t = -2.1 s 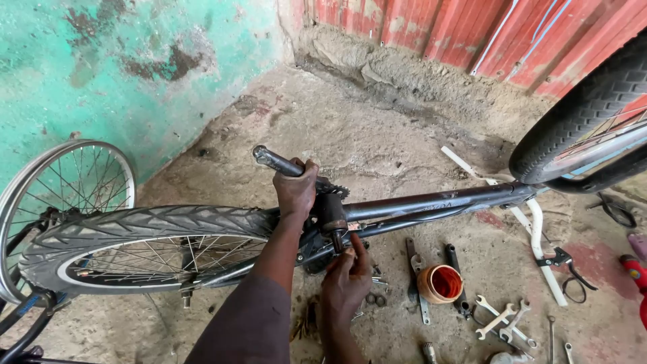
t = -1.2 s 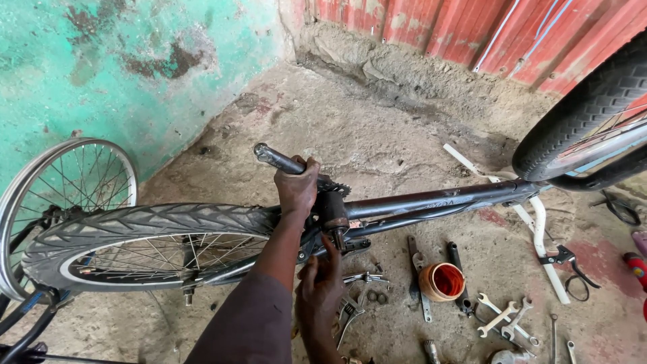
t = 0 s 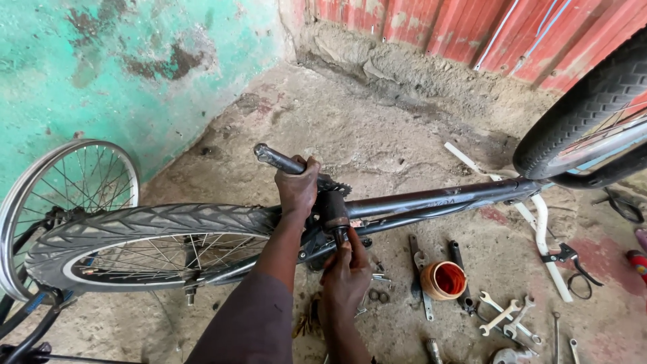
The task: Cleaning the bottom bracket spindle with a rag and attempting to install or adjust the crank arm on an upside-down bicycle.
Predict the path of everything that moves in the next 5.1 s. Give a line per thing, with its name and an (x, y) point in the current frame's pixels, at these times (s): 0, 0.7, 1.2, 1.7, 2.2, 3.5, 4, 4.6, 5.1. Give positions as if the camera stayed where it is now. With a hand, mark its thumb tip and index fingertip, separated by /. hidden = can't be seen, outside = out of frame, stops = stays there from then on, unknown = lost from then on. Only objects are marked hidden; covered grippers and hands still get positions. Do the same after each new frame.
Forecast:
right hand: (346, 245)/(348, 228) (323, 254)/(332, 233) (350, 249)/(349, 236) (334, 247)/(343, 230) (345, 256)/(347, 240) (325, 251)/(341, 230) (311, 262)/(337, 246) (350, 246)/(346, 229) (346, 247)/(346, 229)

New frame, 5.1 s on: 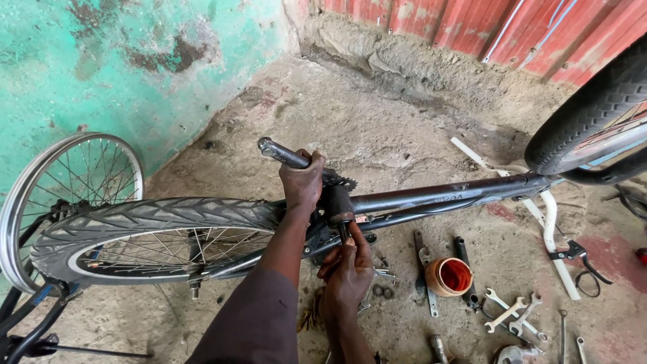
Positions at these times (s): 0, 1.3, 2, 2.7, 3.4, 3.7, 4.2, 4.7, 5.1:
left hand: (318, 154)/(318, 166) (320, 154)/(320, 166) (320, 154)/(320, 165) (324, 152)/(320, 164) (340, 121)/(332, 117) (338, 149)/(326, 156) (340, 146)/(335, 154) (391, 220)/(397, 224) (412, 267)/(418, 262)
right hand: (351, 241)/(351, 223) (365, 239)/(354, 225) (343, 238)/(348, 225) (346, 240)/(345, 227) (395, 234)/(389, 228) (375, 235)/(363, 233) (366, 289)/(370, 285) (350, 334)/(342, 321) (443, 269)/(424, 249)

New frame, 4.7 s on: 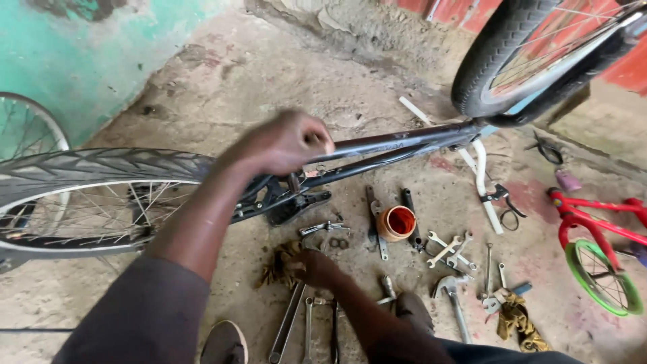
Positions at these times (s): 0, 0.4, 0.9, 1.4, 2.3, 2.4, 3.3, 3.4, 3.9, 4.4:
stained yellow rag: (516, 318) (516, 318) (403, 180) (481, 188) (334, 308) (328, 308) (250, 345) (260, 357) (296, 358) (287, 345)
left hand: (317, 151)/(325, 157) (337, 193)/(343, 189) (353, 227)/(357, 236) (348, 250)/(345, 253) (274, 269)/(272, 244) (270, 251)/(255, 252) (293, 215)/(293, 223) (288, 205)/(290, 223) (280, 196)/(281, 191) (263, 257)/(266, 241)
right hand: (299, 273)/(292, 263) (371, 199)/(357, 186) (412, 200)/(411, 192) (458, 170)/(461, 153) (364, 258)/(360, 235) (368, 249)/(364, 228) (313, 266)/(320, 233) (294, 267)/(314, 231) (299, 256)/(312, 236) (335, 197)/(334, 208)

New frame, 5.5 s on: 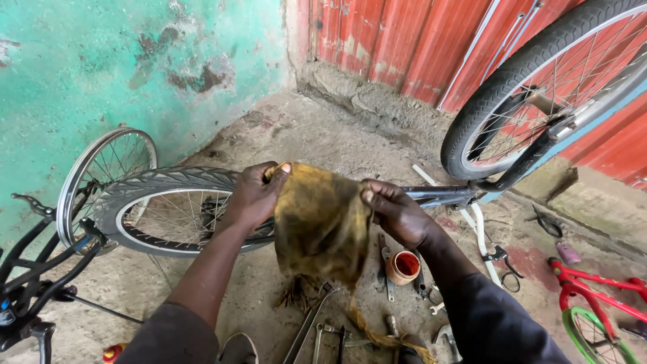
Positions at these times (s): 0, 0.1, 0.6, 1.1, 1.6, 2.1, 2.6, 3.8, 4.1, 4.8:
stained yellow rag: (320, 222) (329, 227) (313, 186) (247, 180) (269, 174) (282, 183) (314, 235) (341, 244) (337, 251) (337, 222)
left hand: (285, 172)/(288, 187) (300, 188)/(298, 192) (304, 174)/(306, 170) (222, 158)/(223, 148) (251, 151)/(246, 148) (261, 155)/(249, 151) (292, 215)/(282, 214) (328, 221)/(326, 216) (328, 230)/(325, 229) (303, 183)/(301, 205)
right hand: (365, 192)/(355, 199) (368, 183)/(357, 191) (379, 176)/(364, 184) (324, 271)/(330, 238) (317, 248)/(312, 248) (313, 242)/(322, 233) (337, 210)/(336, 211) (350, 220)/(346, 202) (362, 208)/(361, 202) (382, 193)/(380, 196)

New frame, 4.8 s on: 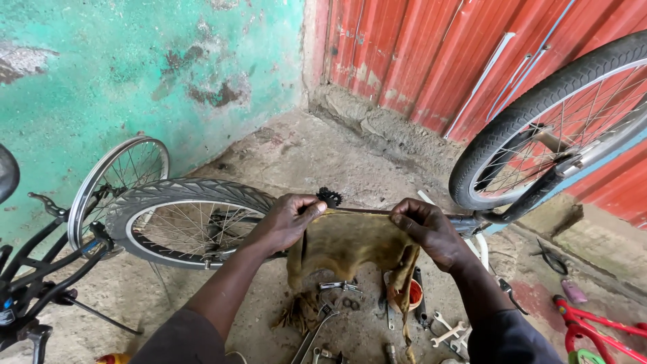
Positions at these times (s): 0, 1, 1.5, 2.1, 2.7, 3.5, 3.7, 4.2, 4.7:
stained yellow rag: (349, 243) (340, 261) (351, 261) (339, 277) (342, 268) (315, 270) (313, 268) (329, 260) (304, 247)
long strip of yellow cloth: hidden hidden hidden hidden hidden hidden hidden (394, 292) (376, 342)
left hand: (318, 203)/(316, 224) (329, 211)/(335, 231) (347, 223)/(353, 232) (352, 209)/(351, 225) (307, 189)/(309, 198) (281, 173)/(283, 189) (271, 165)/(270, 177) (325, 216)/(323, 228) (305, 192)/(299, 201)
right hand: (393, 218)/(391, 221) (376, 212)/(372, 224) (375, 216)/(373, 224) (344, 227)/(360, 250) (383, 214)/(381, 240) (360, 307)/(380, 324) (376, 324)/(389, 344) (389, 239)/(395, 244) (305, 226)/(300, 254)

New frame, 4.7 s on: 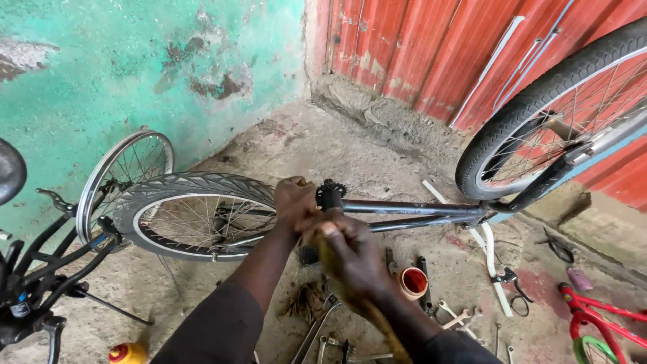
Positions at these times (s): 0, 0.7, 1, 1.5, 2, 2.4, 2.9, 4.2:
stained yellow rag: (311, 241) (289, 220) (326, 222) (363, 242) (351, 229) (339, 236) (380, 211) (371, 223)
long strip of yellow cloth: (389, 336) (505, 307) hidden hidden hidden hidden hidden hidden
small metal bearing ring: hidden hidden hidden hidden hidden hidden (296, 199) (310, 208)
left hand: (310, 185)/(304, 194) (301, 160)/(286, 184) (331, 160)/(326, 191) (362, 194)/(360, 197) (352, 192)/(353, 202) (339, 180)/(351, 185) (269, 158)/(312, 164) (294, 176)/(314, 183)
right hand: (314, 220)/(309, 249) (557, 283)/(567, 275) (581, 263)/(579, 243) (366, 207)/(369, 196) (375, 203)/(364, 199) (366, 213)/(357, 212) (373, 199)/(366, 196) (386, 191)/(374, 192)

